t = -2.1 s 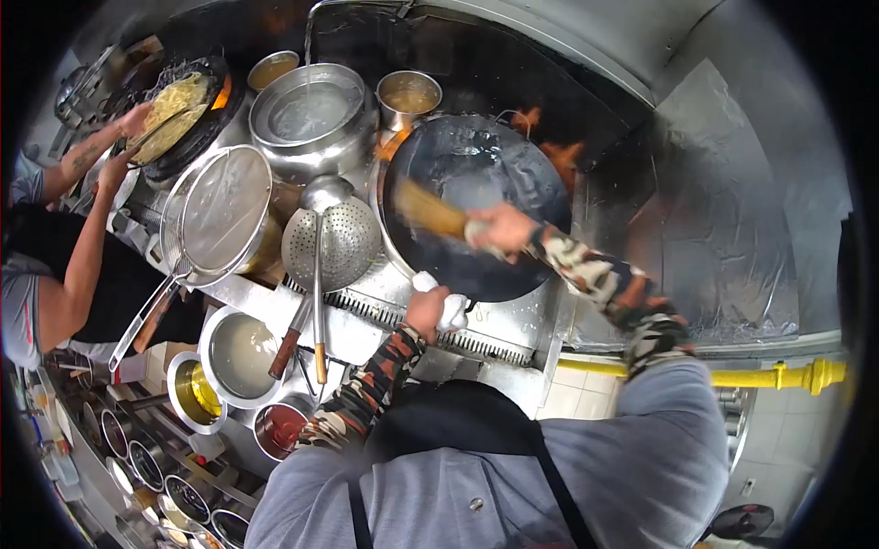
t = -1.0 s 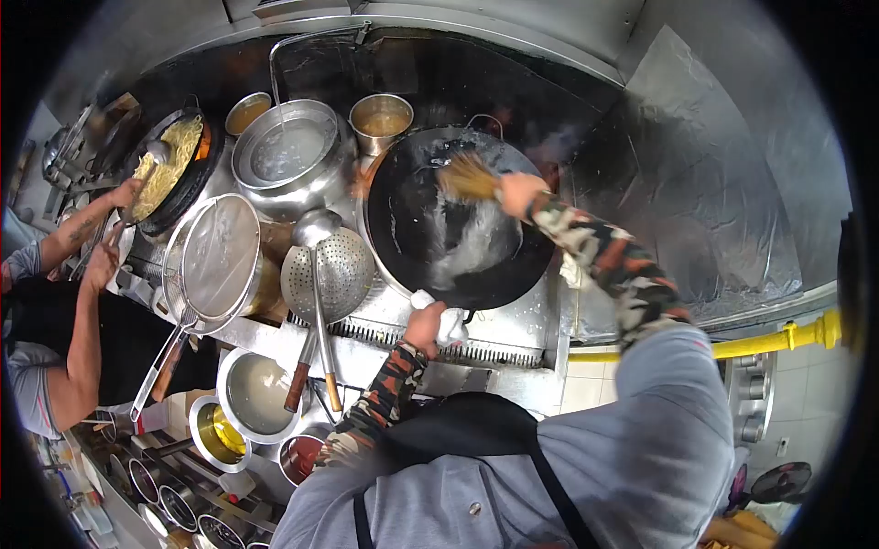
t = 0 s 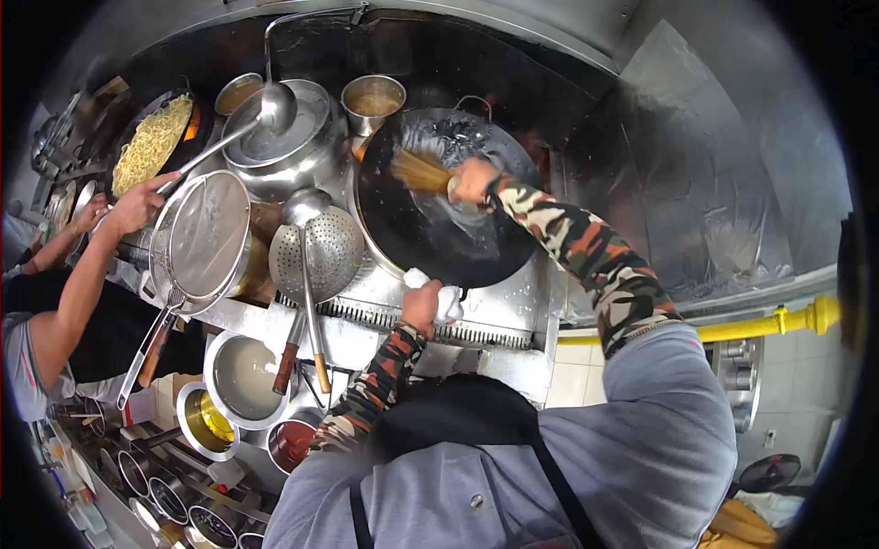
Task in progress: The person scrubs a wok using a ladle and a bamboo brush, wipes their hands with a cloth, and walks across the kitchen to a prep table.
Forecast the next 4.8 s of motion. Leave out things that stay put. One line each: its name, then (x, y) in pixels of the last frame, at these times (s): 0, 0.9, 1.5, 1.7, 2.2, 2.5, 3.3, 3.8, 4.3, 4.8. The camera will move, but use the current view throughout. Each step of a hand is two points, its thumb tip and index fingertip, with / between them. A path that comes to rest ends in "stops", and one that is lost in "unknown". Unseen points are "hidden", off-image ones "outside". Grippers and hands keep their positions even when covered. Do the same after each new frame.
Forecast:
black wok: (449, 198) (447, 197) (443, 198) (444, 197) (451, 199) (452, 198) (449, 198) (453, 197) (460, 193) (460, 220)
bamboo wok brush: (430, 176) (458, 205) (518, 214) (442, 171) (446, 192) (464, 167) (441, 222) (490, 159) (448, 155) (583, 236)
white cloth: (438, 296) (440, 295) (442, 296) (442, 298) (438, 297) (435, 298) (440, 299) (432, 300) (436, 301) (395, 315)
left hand: (438, 290)/(438, 294) (443, 295)/(448, 298) (452, 300)/(446, 295) (453, 300)/(448, 296) (442, 302)/(441, 293) (435, 297)/(437, 298) (440, 291)/(441, 298) (430, 292)/(436, 294) (436, 285)/(445, 287) (398, 302)/(401, 310)
right hand: (461, 204)/(458, 193) (493, 222)/(488, 212) (536, 218)/(532, 202) (482, 202)/(476, 184) (483, 217)/(475, 198) (494, 188)/(492, 180) (479, 236)/(465, 216) (506, 185)/(508, 180) (467, 187)/(471, 177) (599, 272)/(614, 246)

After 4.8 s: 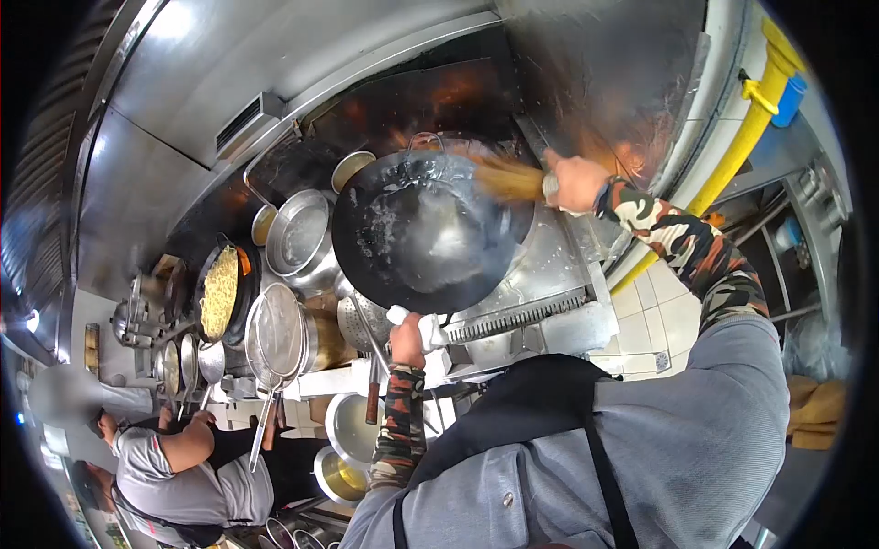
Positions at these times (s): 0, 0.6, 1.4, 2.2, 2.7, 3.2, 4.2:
black wok: (433, 231) (430, 225) (457, 215) (447, 214) (446, 215) (445, 217) (440, 231)
bamboo wok brush: (519, 181) (506, 157) (446, 238) (448, 220) (415, 241) (408, 244) (395, 221)
white cloth: (420, 327) (408, 333) (406, 322) (458, 300) (459, 303) (455, 312) (415, 360)
left hand: (415, 316)/(426, 321) (412, 326)/(413, 331) (432, 328)/(412, 321) (444, 290)/(455, 291) (449, 292)/(458, 292) (446, 294)/(455, 298) (420, 362)/(384, 347)
right hand: (554, 200)/(558, 169) (539, 188)/(539, 166) (460, 283)/(462, 256) (470, 231)/(475, 218) (440, 263)/(435, 249) (437, 263)/(430, 246) (411, 246)/(417, 224)

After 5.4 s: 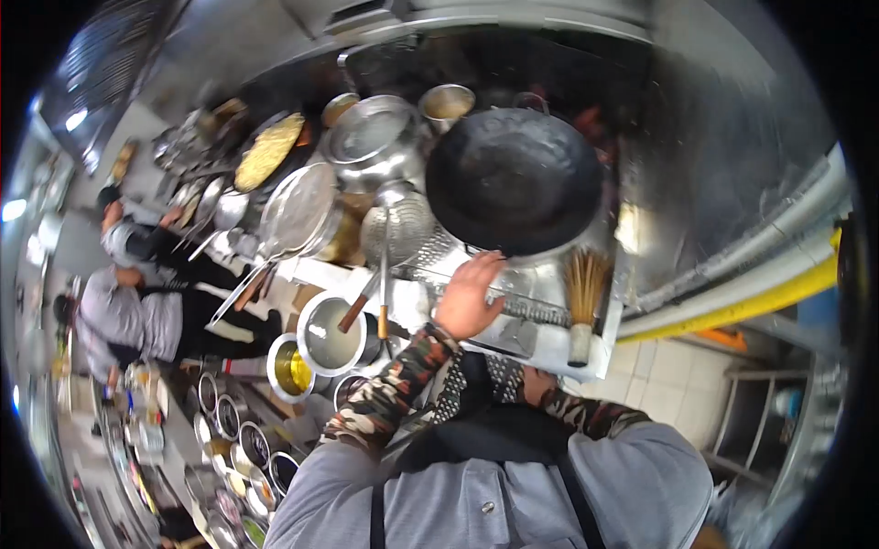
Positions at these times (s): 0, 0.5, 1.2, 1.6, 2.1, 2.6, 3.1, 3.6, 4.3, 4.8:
left hand: (502, 301)/(502, 266) (466, 417)/(454, 394) outside outside outside outside outside outside outside outside
right hand: (524, 383)/(528, 371) (512, 416)/(505, 409) (447, 346)/(455, 337) (403, 425)/(385, 407) outside outside outside outside outside outside

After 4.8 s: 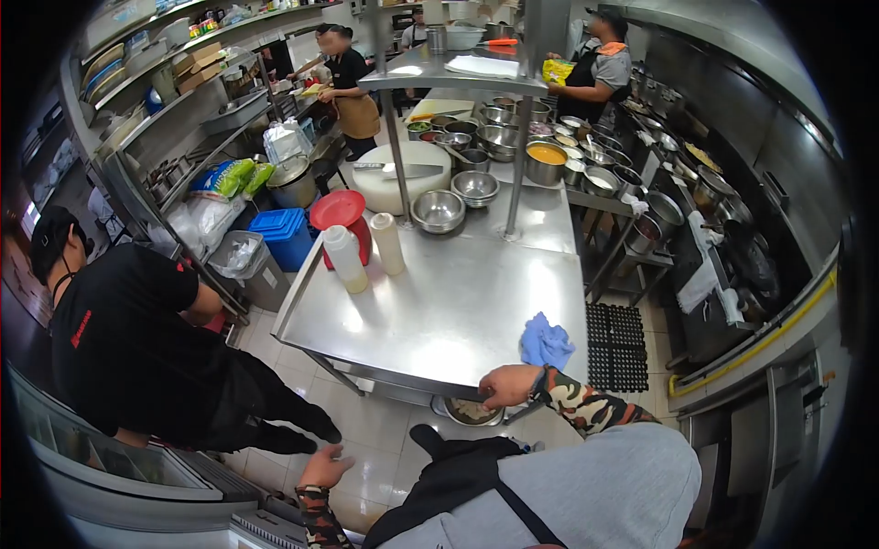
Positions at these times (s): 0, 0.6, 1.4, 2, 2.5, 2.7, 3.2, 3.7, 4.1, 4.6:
left hand: (352, 462)/(338, 451) (284, 422)/(273, 416) (220, 361)/(220, 356) (253, 272)/(259, 266) (273, 273)/(280, 274) (286, 260)/(295, 260) (304, 226)/(317, 222) (337, 194)/(348, 192) (328, 222)/(338, 222) (305, 225)/(312, 225)
right hand: (486, 411)/(484, 394) (361, 327)/(360, 329) (237, 330)/(254, 326) (257, 257)/(260, 262) (285, 264)/(286, 270) (280, 250)/(283, 259) (271, 159)/(284, 164) (309, 140)/(325, 138) (340, 139)/(357, 140) (340, 109)/(355, 111)

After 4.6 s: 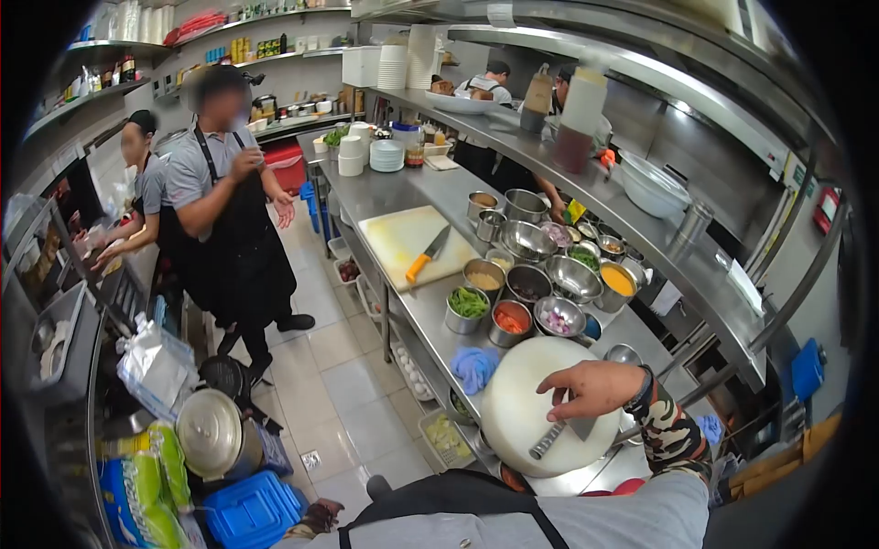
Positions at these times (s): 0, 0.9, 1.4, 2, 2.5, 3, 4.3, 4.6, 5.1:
left hand: (337, 518)/(341, 510) (307, 463)/(307, 458) (289, 396)/(287, 403) (279, 418)/(280, 424) (253, 353)/(254, 356) (238, 379)/(235, 379) (261, 369)/(260, 374) (259, 362)/(260, 366) (265, 377)/(266, 379)
right hand: (552, 420)/(548, 395) (380, 261)/(398, 277) (389, 118)/(400, 135) (331, 118)/(343, 139) (255, 111)/(262, 133) (257, 97)/(252, 121) (323, 90)/(317, 110) (316, 91)/(314, 109) (303, 97)/(303, 115)

